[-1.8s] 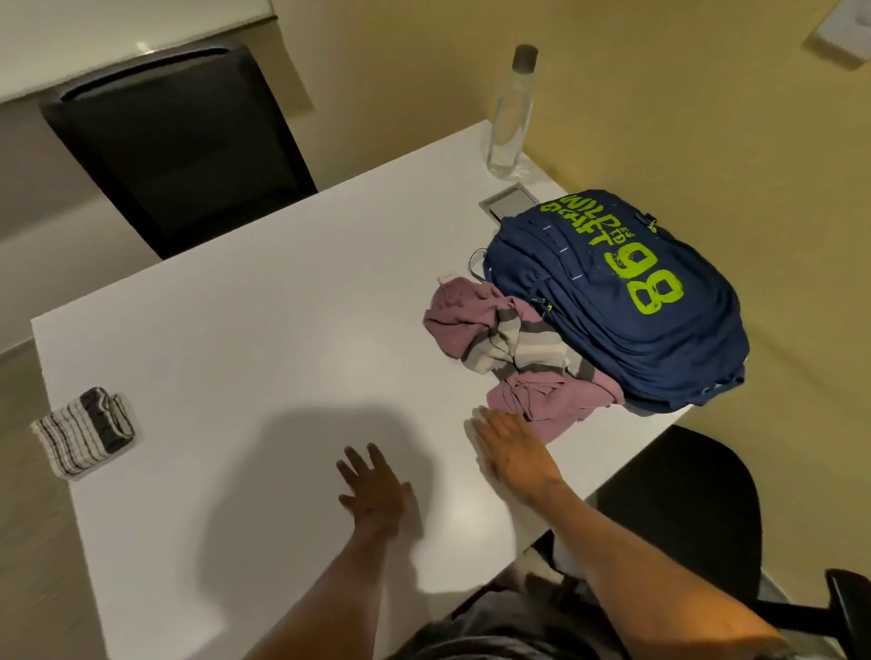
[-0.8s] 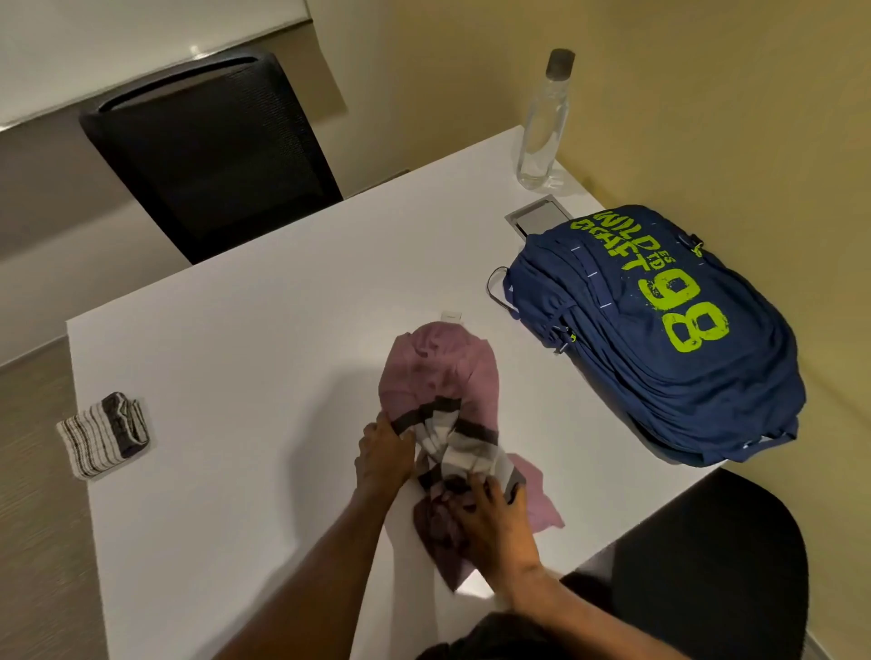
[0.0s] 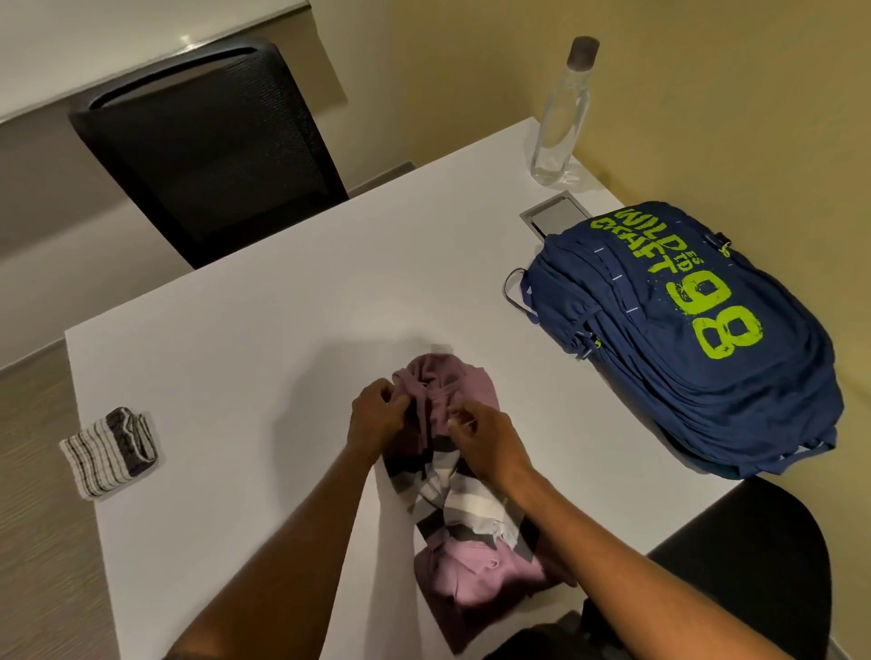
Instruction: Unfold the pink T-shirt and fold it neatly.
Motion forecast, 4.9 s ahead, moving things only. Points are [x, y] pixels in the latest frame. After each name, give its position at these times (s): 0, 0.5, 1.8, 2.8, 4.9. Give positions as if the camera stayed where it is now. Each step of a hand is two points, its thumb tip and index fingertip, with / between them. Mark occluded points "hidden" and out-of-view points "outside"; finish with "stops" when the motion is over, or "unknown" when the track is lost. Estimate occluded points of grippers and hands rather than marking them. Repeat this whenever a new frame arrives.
pink striped T-shirt: [460, 493] [462, 544] [467, 472] [442, 362] [221, 610]
left hand: [405, 394]/[399, 405] [440, 474]/[449, 476] [343, 360]/[344, 365] [12, 199]/[75, 182] [174, 273]/[181, 267]
right hand: [450, 417]/[448, 422] [460, 421]/[449, 423] [539, 339]/[542, 347] [815, 135]/[790, 167] outside/[181, 650]

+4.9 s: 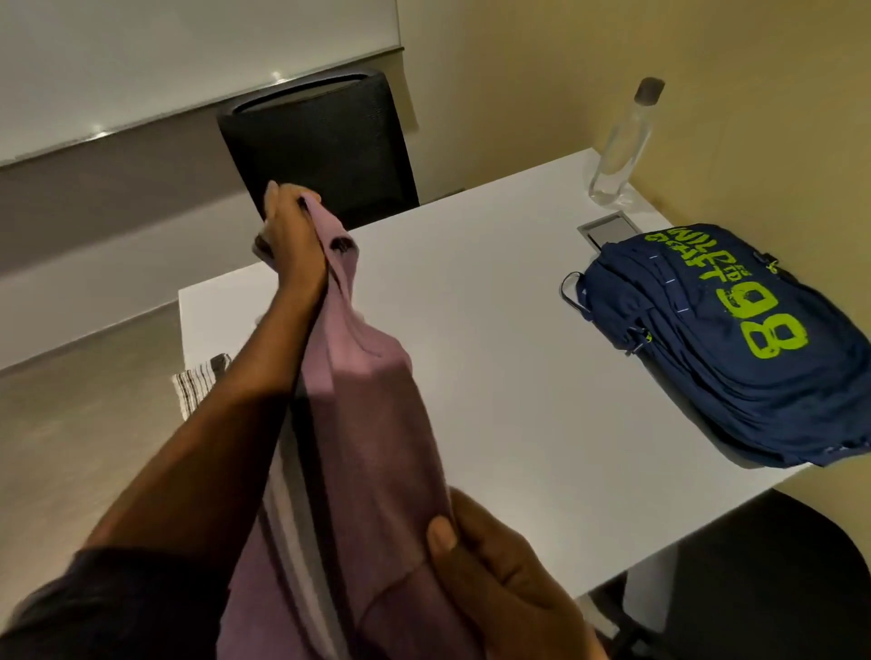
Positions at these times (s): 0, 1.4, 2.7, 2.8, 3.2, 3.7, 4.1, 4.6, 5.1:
pink striped T-shirt: [347, 476] [468, 420] [433, 434] [434, 433] [433, 442] [430, 465] [429, 465] [428, 465] [427, 445]
left hand: [320, 225]/[320, 224] [491, 284]/[463, 270] [335, 555]/[324, 569] [325, 557]/[318, 560] [324, 599]/[321, 592] outside outside outside [244, 636]/[242, 624]
right hand: [401, 460]/[369, 444] [606, 493]/[609, 493] [614, 520]/[613, 521] [617, 519]/[615, 516] [636, 525]/[628, 523] [630, 557]/[634, 563] [626, 558]/[622, 561] [635, 574]/[630, 577] [612, 457]/[598, 459]

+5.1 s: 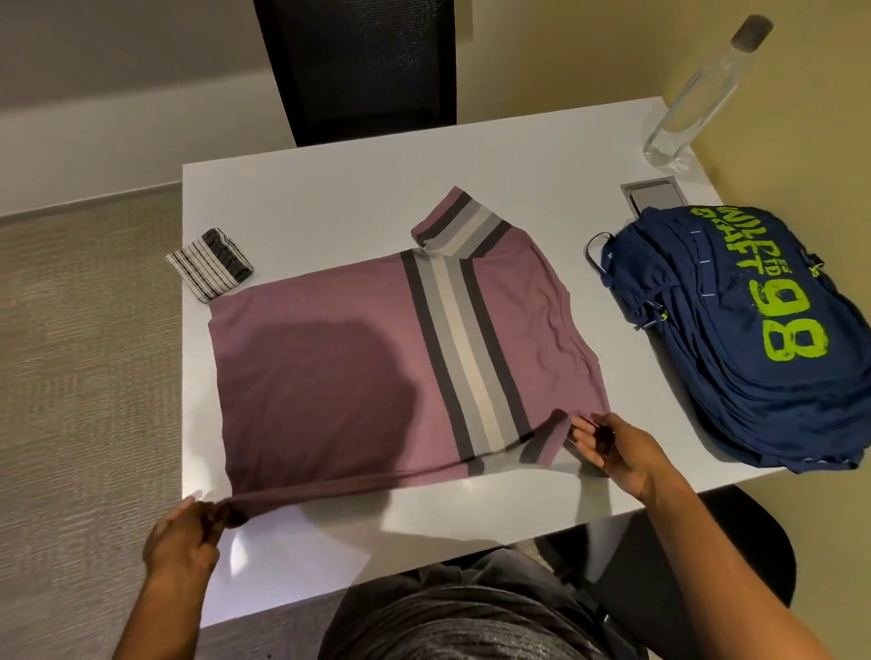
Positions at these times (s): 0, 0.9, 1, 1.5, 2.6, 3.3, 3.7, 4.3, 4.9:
pink striped T-shirt: [415, 374] [416, 368] [417, 369] [418, 370] [417, 370] [413, 371] [408, 412] [402, 373] [401, 370]
left hand: [212, 509]/[212, 498] [295, 489]/[296, 489] [291, 507]/[292, 509] [265, 498]/[250, 504] [291, 512]/[279, 497] [234, 526]/[256, 503] [218, 548]/[230, 540] [217, 454]/[218, 452] [294, 459]/[292, 436]
right hand: [595, 423]/[580, 421] [537, 424]/[539, 444] [526, 417]/[520, 430] [566, 422]/[568, 426] [584, 460]/[613, 471] [589, 484]/[584, 458] [599, 504]/[600, 498] [578, 384]/[571, 391] [498, 405]/[506, 386]

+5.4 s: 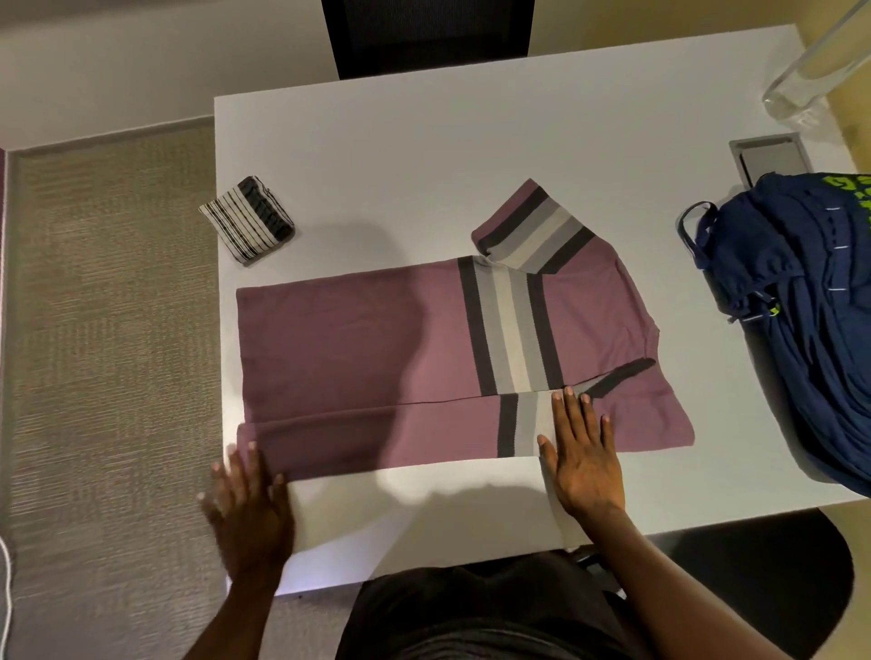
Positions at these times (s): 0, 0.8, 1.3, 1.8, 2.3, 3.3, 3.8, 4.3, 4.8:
pink striped T-shirt: [456, 358] [457, 365] [456, 405] [460, 397] [475, 398] [465, 393] [456, 400] [453, 406] [458, 408]
left hand: [275, 481]/[244, 454] [320, 439]/[288, 416] [287, 484]/[246, 464] [477, 312]/[456, 276] [497, 277]/[480, 254] [509, 323]/[516, 322] [529, 361]/[532, 332] [461, 334]/[461, 303] [350, 329]/[351, 325]
right hand: [548, 435]/[567, 398] [575, 422]/[604, 388] [596, 467]/[637, 443] [546, 298]/[573, 269] [540, 247]/[545, 220] [580, 332]/[584, 325] [556, 363]/[563, 331] [564, 324]/[568, 308] [590, 311]/[587, 303]

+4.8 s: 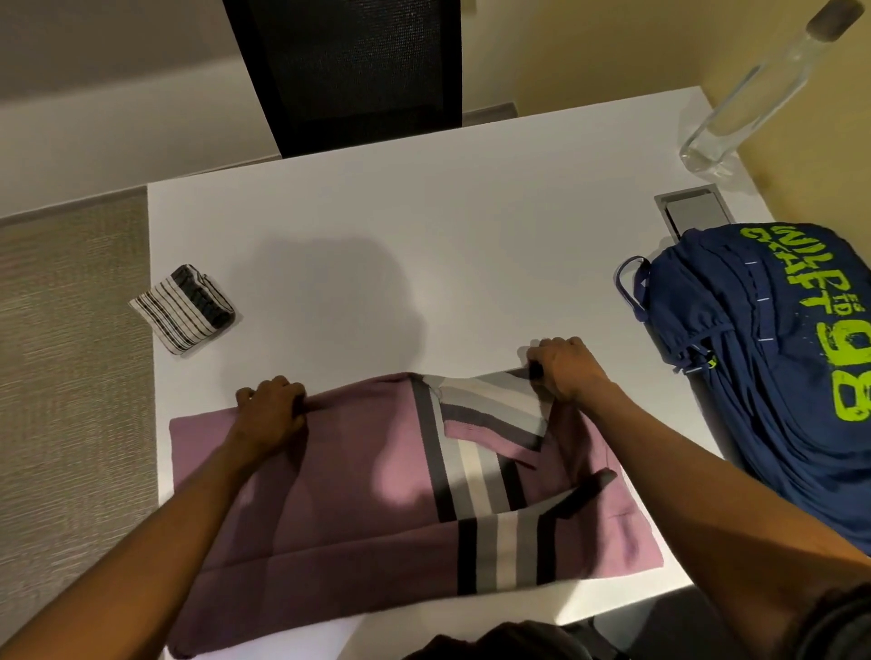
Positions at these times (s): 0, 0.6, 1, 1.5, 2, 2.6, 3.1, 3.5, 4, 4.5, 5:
pink striped T-shirt: [415, 490] [425, 436] [428, 467] [429, 470] [428, 468] [437, 462] [430, 465] [428, 467] [429, 470] [443, 481] [490, 458]
left hand: [297, 415]/[298, 411] [247, 392]/[249, 384] [234, 478]/[229, 479] [241, 492]/[239, 495] [339, 428]/[324, 399] [414, 435]/[396, 399] [332, 455]/[311, 420] [228, 493]/[182, 494] [236, 486]/[227, 509] [275, 487]/[277, 467] [397, 502]/[405, 467]
right hand: [540, 373]/[537, 365] [585, 332]/[580, 325] [602, 414]/[592, 393] [601, 435]/[595, 416] [539, 397]/[565, 369] [459, 436]/[471, 395] [516, 418]/[538, 382] [430, 440]/[447, 400] [315, 507]/[329, 477] [263, 486]/[275, 461] [435, 432]/[417, 431]

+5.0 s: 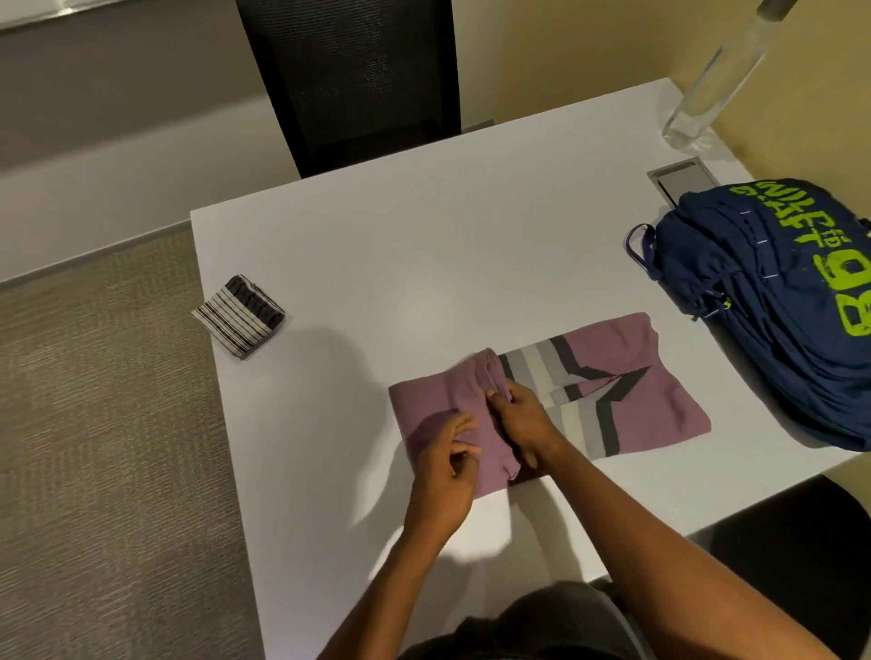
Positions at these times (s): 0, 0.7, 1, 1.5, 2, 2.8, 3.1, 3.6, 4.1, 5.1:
pink striped T-shirt: [548, 400] [554, 399] [556, 402] [559, 403] [553, 403] [550, 405] [554, 407] [572, 417] [582, 399] [475, 428]
left hand: [470, 450]/[474, 416] [469, 478]/[461, 447] [470, 470]/[463, 448] [498, 472]/[499, 468] [503, 506]/[498, 472] [526, 446]/[506, 398] [556, 417]/[545, 382] [632, 321]/[629, 305] [630, 295]/[629, 299] [393, 382]/[388, 367]
right hand: [492, 389]/[475, 391] [507, 446]/[518, 405] [518, 438]/[531, 400] [516, 473]/[536, 441] [518, 455]/[533, 458] [542, 461]/[558, 470] [654, 422]/[661, 430] [678, 412]/[698, 428] [680, 404]/[690, 412] [421, 512]/[419, 479]

